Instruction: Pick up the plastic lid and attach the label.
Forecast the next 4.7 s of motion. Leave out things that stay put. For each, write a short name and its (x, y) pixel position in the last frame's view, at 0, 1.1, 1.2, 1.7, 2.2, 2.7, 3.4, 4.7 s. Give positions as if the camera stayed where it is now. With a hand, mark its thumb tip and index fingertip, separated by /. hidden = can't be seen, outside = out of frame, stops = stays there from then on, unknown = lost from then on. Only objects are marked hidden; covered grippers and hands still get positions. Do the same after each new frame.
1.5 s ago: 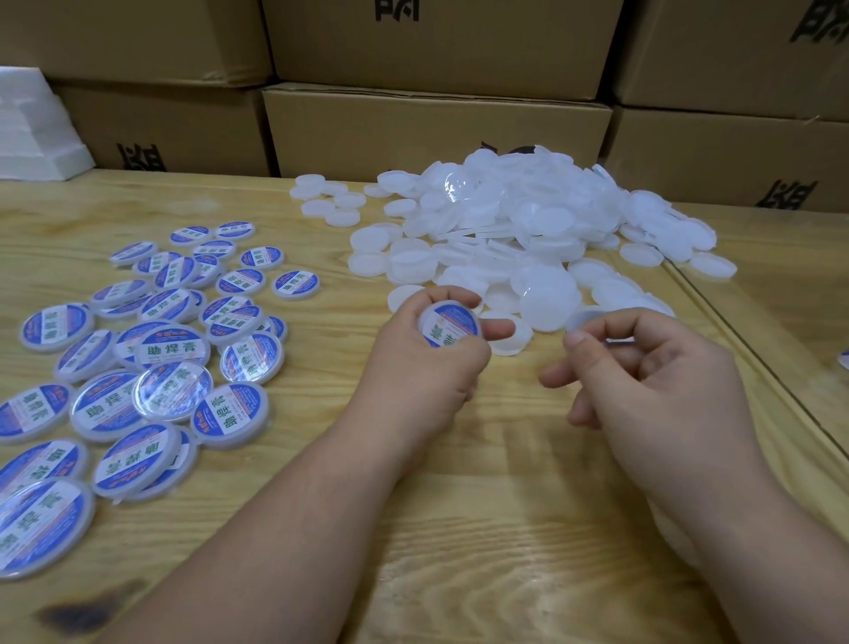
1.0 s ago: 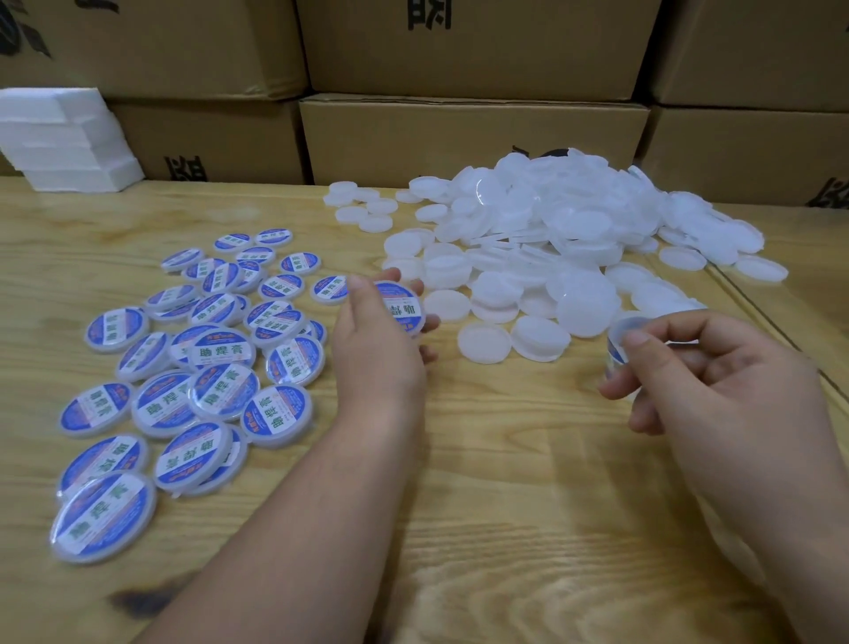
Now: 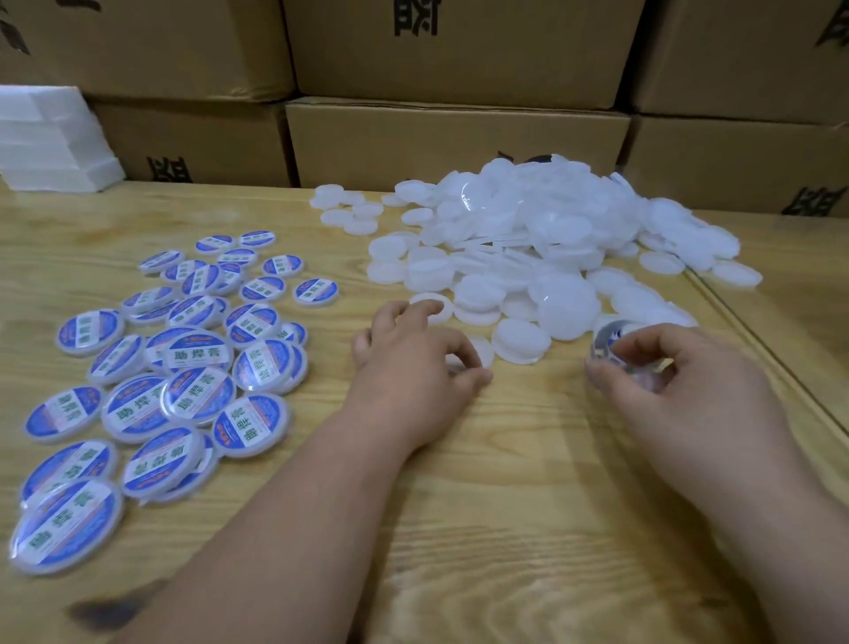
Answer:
round plastic lid: (471, 353) (516, 364) (516, 366) (513, 369) (464, 340) (479, 347) (501, 352) (514, 368)
roll of labels with backing strip: (621, 348) (626, 348) (624, 348) (630, 346) (597, 342) stops
round blue label: hidden (582, 353) (575, 355) (561, 362) (516, 338) (544, 356) (519, 354) (515, 369)
left hand: (494, 368)/(478, 366) (564, 370)/(564, 320) (570, 373)/(569, 336) (571, 370)/(570, 352) (489, 333)/(507, 310) (500, 355)/(538, 340) (480, 317)/(519, 313) (506, 359)/(539, 332)
right hand: (585, 365)/(608, 367) (576, 359)/(561, 367) (571, 357)/(559, 368) (563, 377)/(559, 382) (594, 372)/(578, 348) (576, 367)/(566, 350) (545, 371)/(590, 336) (540, 376)/(565, 351)

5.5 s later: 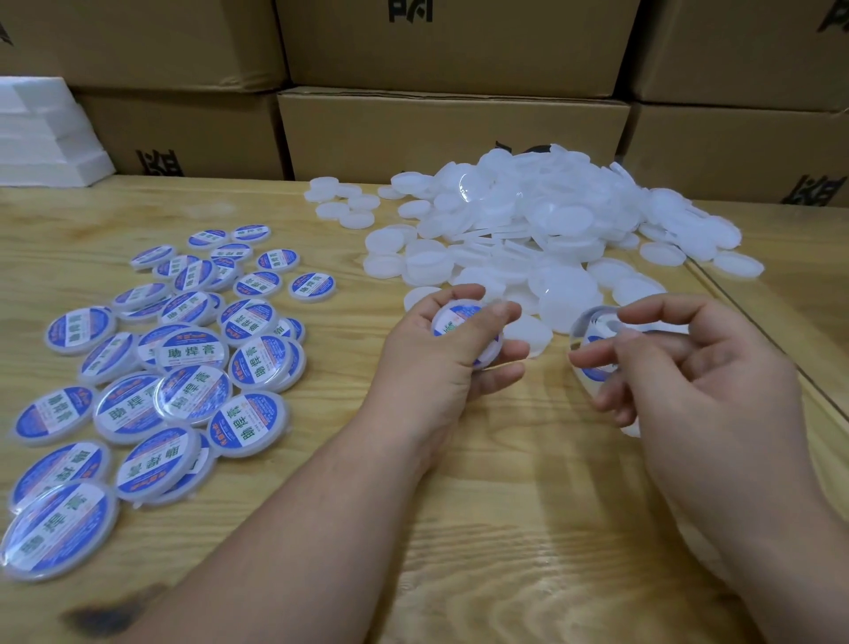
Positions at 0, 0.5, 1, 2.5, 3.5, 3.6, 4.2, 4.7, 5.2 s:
round plastic lid: (466, 332) (348, 302) (193, 395) stops
round plastic lid: (529, 332) (529, 332) (529, 332) (496, 364) (494, 338) (487, 335) (517, 365) (462, 326) (488, 338)
round blue label: (464, 331) (345, 303) hidden (193, 394) stops
round blue label: hidden hidden hidden hidden hidden hidden (555, 367) (507, 331) (552, 360)
left hand: (504, 303)/(478, 290) (354, 254)/(371, 263) (298, 274)/(271, 249) (512, 375)/(507, 347) (506, 344)/(514, 293) (502, 338)/(528, 298) (564, 375)/(561, 355) (475, 335)/(508, 308) (513, 357)/(547, 338)
right hand: (626, 335)/(625, 320) (661, 322)/(663, 304) (649, 332)/(656, 303) (543, 379)/(566, 366) (538, 397)/(552, 399) (550, 405)/(558, 403) (559, 387)/(553, 387) (605, 361)/(596, 327) (573, 365)/(575, 346)

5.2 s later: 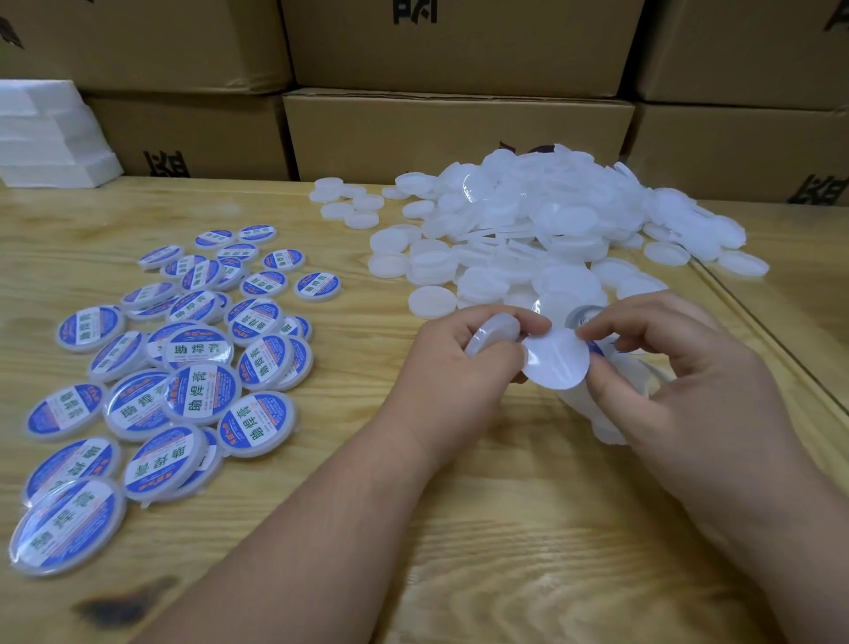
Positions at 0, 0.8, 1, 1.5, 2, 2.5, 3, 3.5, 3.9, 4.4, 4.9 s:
round plastic lid: (492, 336) (506, 345) (513, 349) (524, 355) (522, 354) (473, 325) (380, 301) (319, 336) (271, 363) stops
round plastic lid: (481, 369) (481, 369) (481, 369) (481, 369) (481, 369) (481, 369) (481, 369) (481, 369) (488, 375) (465, 331) (484, 335)
round blue label: (556, 359) (532, 348) (529, 353) (526, 357) (525, 357) (473, 323) (380, 300) (319, 335) (271, 362) stops
left hand: (517, 355)/(550, 336) (480, 291)/(541, 313) (502, 324)/(556, 320) (519, 348)/(572, 329) (518, 355)/(570, 323) (520, 336)/(514, 309) (396, 266)/(404, 279) (328, 257)/(311, 235) (531, 395)/(519, 334) (449, 256)/(505, 301) (539, 340)/(532, 313)
right hand: (576, 362)/(579, 344) (559, 355)/(556, 376) (556, 359)/(554, 389) (559, 351)/(551, 382) (555, 359)/(551, 389) (624, 320)/(573, 344) (625, 303)/(626, 360) (659, 301)/(648, 329) (610, 336)/(595, 337) (575, 396)/(578, 403) (552, 390)/(552, 390)

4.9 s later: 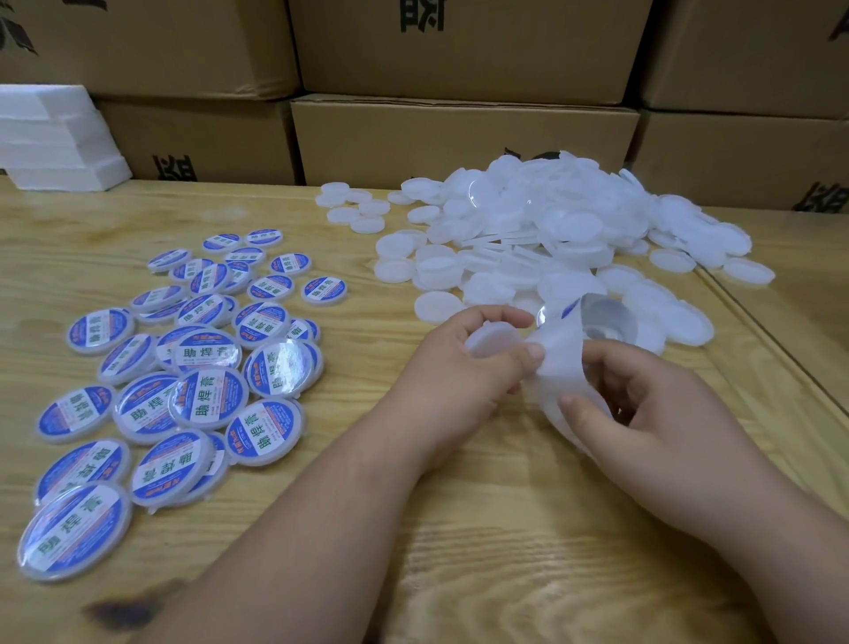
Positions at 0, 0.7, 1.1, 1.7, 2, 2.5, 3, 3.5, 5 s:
round plastic lid: (494, 343) (500, 350) (516, 352) (517, 353) (511, 351) (517, 355) (458, 317) (476, 329) (528, 354)
roll of labels with backing strip: (594, 339) (594, 353) (588, 348) (591, 350) (591, 347) (597, 350) (584, 356) (572, 348) (572, 348)
round blue label: hidden (577, 349) (567, 352) (568, 348) (563, 345) (568, 348) (519, 329) (539, 346) (531, 361)
left hand: (546, 347)/(539, 320) (532, 352)/(547, 338) (577, 375)/(568, 340) (573, 372)/(570, 342) (557, 363)/(563, 337) (563, 364)/(573, 337) (484, 331)/(509, 305) (504, 341)/(539, 320) (516, 355)/(565, 328)
right hand: (559, 397)/(560, 397) (579, 363)/(578, 358) (567, 380)/(541, 365) (556, 381)/(554, 380) (555, 383)/(551, 374) (559, 379)/(550, 366) (588, 364)/(600, 330) (572, 377)/(573, 369) (567, 359)/(602, 343)

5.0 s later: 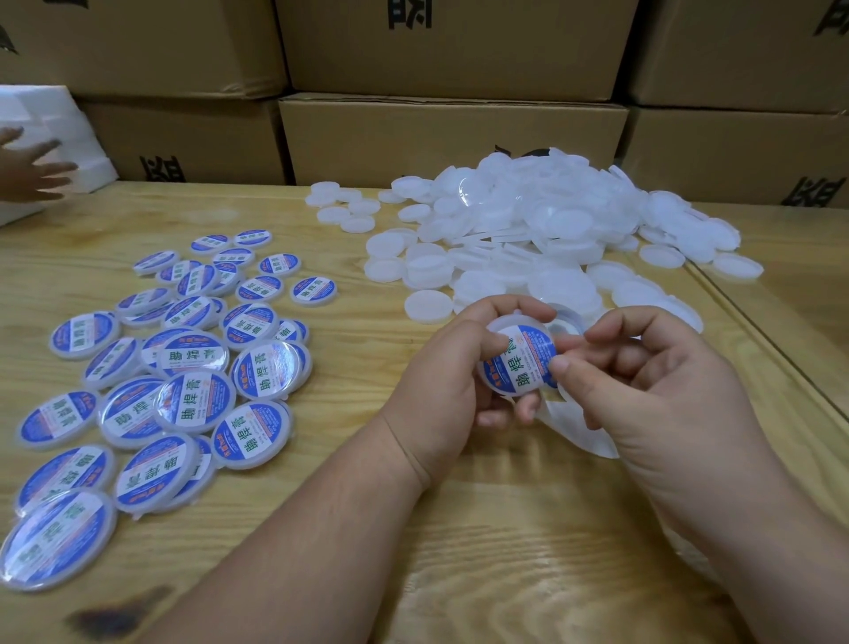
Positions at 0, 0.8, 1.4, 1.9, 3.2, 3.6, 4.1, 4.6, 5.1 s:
round plastic lid: (516, 352) (513, 345) (422, 320) (267, 327) (317, 358) stops
round plastic lid: (428, 305) (428, 305) (428, 305) (428, 305) (433, 335) (443, 319) (440, 322) (454, 329) (459, 341)
roll of labels with backing strip: (564, 343) (564, 343) (564, 343) (564, 343) (547, 341) (554, 336) (538, 328) (529, 330) (539, 335)
round blue label: (520, 359) (513, 346) (423, 320) hidden (317, 357) stops
left hand: (504, 353)/(553, 325) (527, 383)/(551, 321) (425, 269)/(448, 285) (294, 293)/(281, 302) (440, 339)/(438, 294) (446, 334)/(471, 281) (453, 335)/(473, 314) (488, 314)/(497, 288) (510, 342)/(516, 314)
right hand: (554, 356)/(589, 340) (601, 335)/(603, 336) (648, 319)/(637, 320) (668, 301)/(653, 331) (526, 343)/(533, 352) (528, 366)/(541, 392) (530, 371)/(500, 342) (538, 384)/(524, 389) (534, 328)/(539, 383)

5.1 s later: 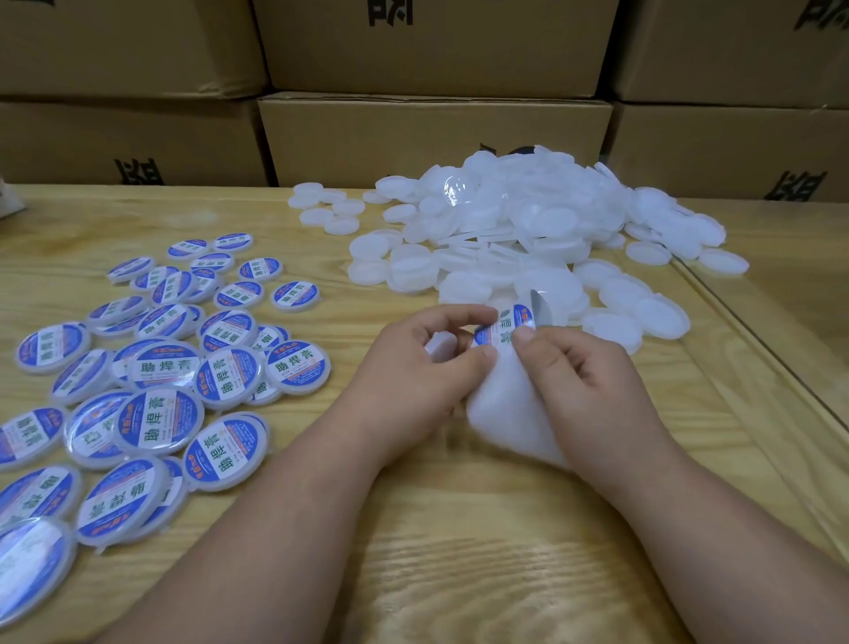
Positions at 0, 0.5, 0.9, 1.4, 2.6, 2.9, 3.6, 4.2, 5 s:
round plastic lid: (440, 347) (439, 346) (444, 351) (443, 350) (429, 337) (426, 334) (449, 359) (451, 363) (401, 315)
round blue label: (505, 328) (497, 327) (501, 330) (501, 330) (480, 323) (484, 318) (451, 364) (454, 366) (401, 313)
left hand: (494, 346)/(500, 317) (488, 345)/(494, 332) (491, 348)/(499, 339) (496, 346)/(498, 341) (441, 320)/(475, 313) (411, 308)/(445, 291) (433, 338)/(485, 324) (447, 346)/(486, 332) (434, 290)/(419, 279)
right hand: (517, 332)/(524, 388) (504, 338)/(505, 356) (496, 354)/(494, 362) (495, 351)/(489, 360) (505, 344)/(501, 331) (506, 337)/(515, 315) (472, 363)/(507, 301) (473, 365)/(503, 310) (540, 323)/(547, 303)

